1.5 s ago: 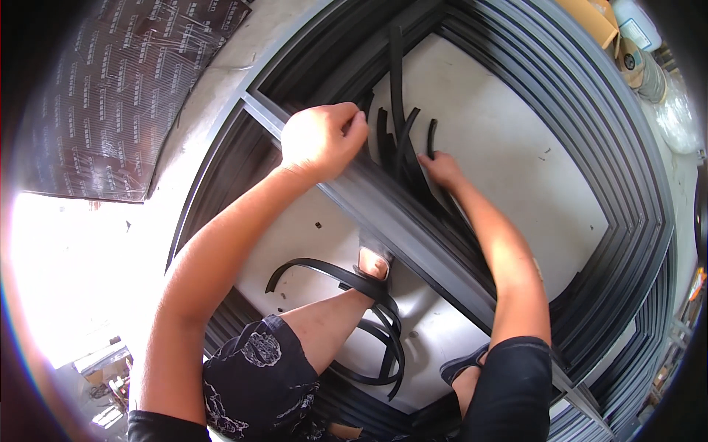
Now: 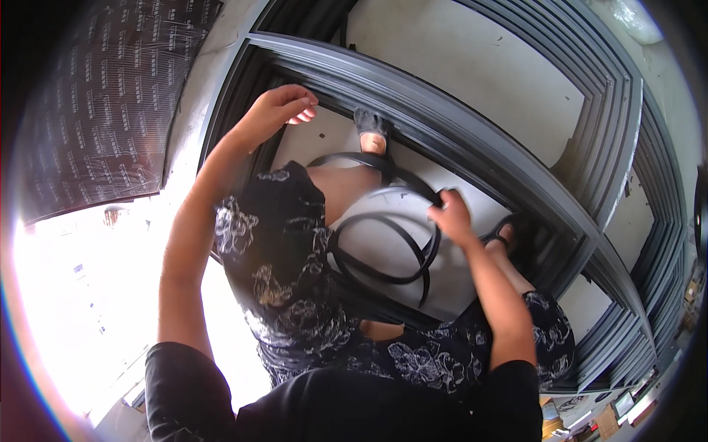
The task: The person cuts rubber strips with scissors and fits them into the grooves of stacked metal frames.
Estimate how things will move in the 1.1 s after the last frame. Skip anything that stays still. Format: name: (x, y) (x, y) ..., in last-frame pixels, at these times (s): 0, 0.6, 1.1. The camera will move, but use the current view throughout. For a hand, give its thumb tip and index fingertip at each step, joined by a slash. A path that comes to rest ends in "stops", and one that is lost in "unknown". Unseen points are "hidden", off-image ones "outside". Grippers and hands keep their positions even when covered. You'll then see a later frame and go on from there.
long black rubber strip: (429, 199) (570, 240) (637, 88)
left hand: (308, 97)/(315, 99) (537, 261)/(542, 198) (505, 85)/(482, 53)
right hand: (430, 210)/(439, 202) (565, 263)/(597, 238) (612, 219)/(612, 216)

